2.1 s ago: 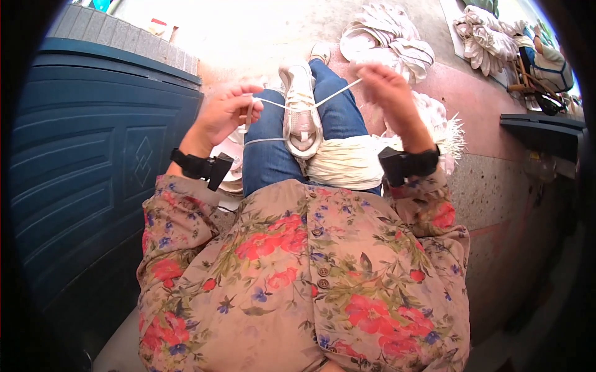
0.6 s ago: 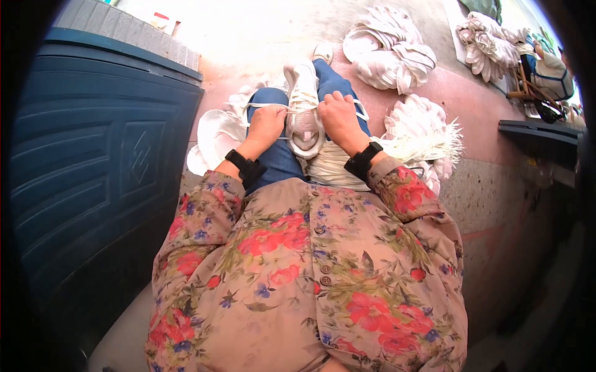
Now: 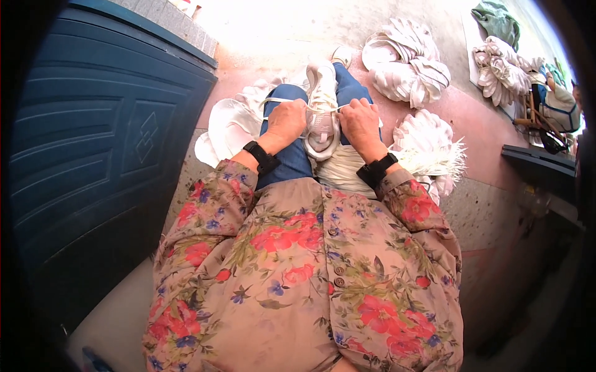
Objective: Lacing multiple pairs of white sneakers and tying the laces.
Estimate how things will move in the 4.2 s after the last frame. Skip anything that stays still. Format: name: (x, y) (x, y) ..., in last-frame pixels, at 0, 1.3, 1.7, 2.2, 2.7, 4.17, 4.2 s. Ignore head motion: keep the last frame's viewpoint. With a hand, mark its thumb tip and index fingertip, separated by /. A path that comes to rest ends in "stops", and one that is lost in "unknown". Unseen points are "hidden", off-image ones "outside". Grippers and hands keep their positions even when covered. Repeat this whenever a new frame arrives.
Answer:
white sneaker upper: (321, 112) (323, 124) (319, 126) (319, 123) (323, 122) (320, 99) (320, 99)
white shoelace: (321, 105) (362, 105) (355, 98) (338, 95) (346, 91) (322, 100) (321, 100)
left hand: (304, 106)/(300, 109) (347, 108)/(345, 98) (337, 94)/(337, 96) (339, 86)/(332, 93) (339, 95)/(330, 100) (299, 104)/(298, 103) (299, 104)/(297, 101)
right hand: (341, 115)/(346, 117) (335, 119)/(338, 118) (331, 119)/(334, 120) (332, 121)/(332, 121) (339, 111)/(338, 107) (316, 119)/(317, 116) (317, 118)/(318, 115)

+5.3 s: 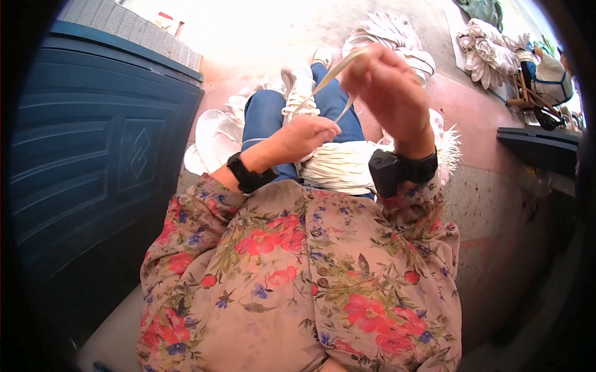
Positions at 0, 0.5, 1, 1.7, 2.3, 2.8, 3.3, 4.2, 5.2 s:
white sneaker upper: (298, 100) (298, 100) (304, 110) (295, 110) (295, 104) (298, 104) (295, 119) stops
white shoelace: (307, 100) (300, 110) (299, 110) (303, 106) (301, 101) (304, 98) (310, 97) (307, 103) (307, 103)
white sneaker upper: hidden hidden hidden hidden hidden hidden hidden (227, 144) (279, 85)
left hand: (328, 131)/(336, 124) (243, 97)/(245, 102) (277, 124)/(280, 126) (287, 122)/(285, 125) (280, 111)/(279, 114) (299, 107)/(297, 105) (312, 78)/(311, 80) (205, 136)/(199, 140) (214, 82)/(221, 87)
right hand: (388, 63)/(367, 64) (336, 121)/(334, 123) (322, 121)/(322, 122) (320, 120)/(326, 121) (323, 119)/(322, 114) (316, 114)/(318, 114) (320, 67)/(321, 69) (336, 143)/(337, 142) (266, 98)/(273, 102)

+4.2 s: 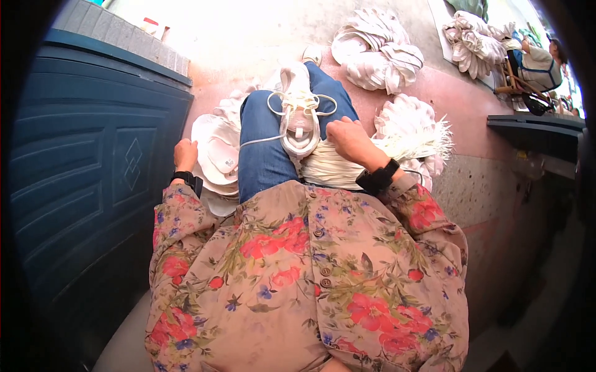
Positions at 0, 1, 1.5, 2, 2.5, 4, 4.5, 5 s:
white sneaker upper: (299, 112) (299, 112) (299, 112) (308, 93) hidden hidden hidden hidden
white sneaker upper: (220, 149) (268, 85) (297, 98) (319, 97) (294, 106) stops
white shoelace: hidden hidden hidden (339, 125) (349, 126) (334, 130) (331, 116) (317, 97)
bundle of white sneaker uppers: (218, 177) (218, 177) (190, 125) (218, 113) (222, 81) stops
left hand: (197, 142)/(192, 147) (205, 86)/(213, 90) (220, 110)/(214, 107) (296, 127)/(299, 115) (291, 158)/(296, 147) (275, 98)/(275, 89) (296, 58)/(290, 58) (299, 91)/(294, 88)
right hand: (332, 139)/(333, 138) (260, 99)/(267, 102) (315, 100)/(305, 97) (357, 100)/(351, 103) (330, 126)/(321, 131) (340, 99)/(338, 92) (330, 112)/(325, 112) (317, 92)/(315, 96)

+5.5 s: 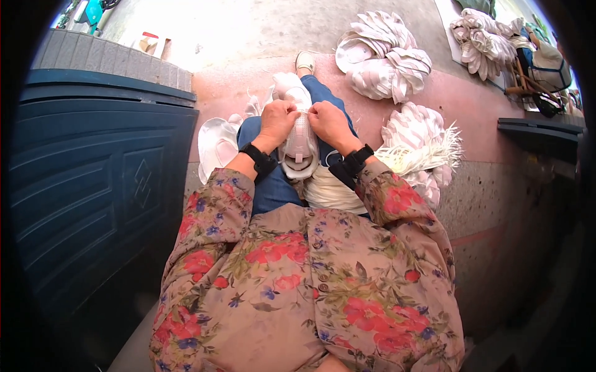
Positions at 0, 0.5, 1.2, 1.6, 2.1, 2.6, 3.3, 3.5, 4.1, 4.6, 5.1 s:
white shoelace: (304, 113) (296, 111) (289, 112) (291, 121) (296, 115) stops
left hand: (298, 113)/(293, 110) (293, 114)/(288, 108) (144, 108)/(147, 111) (68, 184)/(70, 182) (267, 126)/(271, 122) (277, 121)/(275, 120) (280, 114)/(277, 113) (283, 116)/(279, 115) (282, 128)/(275, 125) (279, 126)/(283, 122) (281, 126)/(283, 119)
right hand: (312, 113)/(313, 115) (305, 112)/(304, 113) (345, 134)/(345, 126) (518, 143)/(518, 145) (343, 118)/(342, 116) (317, 117)/(317, 119) (311, 117)/(311, 117) (312, 117)/(313, 119) (314, 122)/(314, 121) (313, 125)/(315, 122) (314, 128)/(312, 121)

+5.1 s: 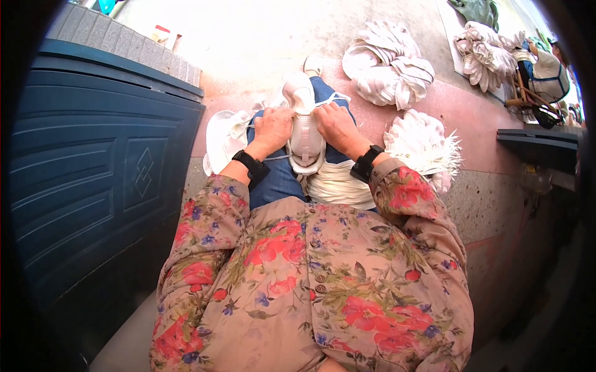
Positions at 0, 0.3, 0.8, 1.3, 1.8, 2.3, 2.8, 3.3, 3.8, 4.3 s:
white sneaker upper: (304, 126) (303, 128) (301, 122) (302, 128) (306, 129) (315, 133) (315, 133) (305, 129) stops
white shoelace: (304, 113) (299, 110) (310, 105) (318, 99) (309, 107) (315, 110) (312, 107) (308, 109) (350, 91) (376, 84)
left hand: (290, 119)/(292, 113) (290, 117)/(292, 112) (289, 120)/(291, 112) (288, 117)/(292, 115) (291, 125)/(296, 114) (341, 143)/(347, 141) (311, 123)/(311, 126) (299, 110)/(295, 107) (293, 98)/(296, 96) (318, 104)/(318, 101)
right hand: (322, 123)/(319, 116) (315, 121)/(318, 122) (295, 135)/(298, 132) (297, 120)/(299, 122) (308, 143)/(316, 140) (339, 107)/(332, 115) (313, 115)/(303, 118) (328, 96)/(315, 99) (531, 21)/(511, 10) unknown

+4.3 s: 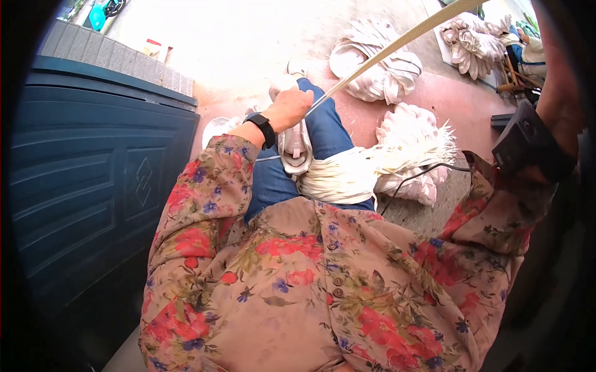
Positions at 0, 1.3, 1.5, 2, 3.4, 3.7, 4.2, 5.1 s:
white shoelace: (354, 76) (332, 70) (326, 66) (287, 110) (286, 110) (293, 110) (287, 113) (307, 112)
left hand: (304, 103)/(304, 101) (298, 94)/(302, 88) (299, 96)/(303, 87) (110, 98)/(107, 111) (272, 117)/(270, 121) (281, 124)/(279, 126) (280, 132)/(275, 130) (293, 109)/(291, 110)
right hand: (528, 21)/(515, 15) (525, 16)/(519, 14) (522, 18)/(518, 16) (533, 46)/(528, 44) (305, 119)/(305, 121) (308, 122)/(309, 122) (298, 128)/(303, 126) (306, 126)/(306, 121)

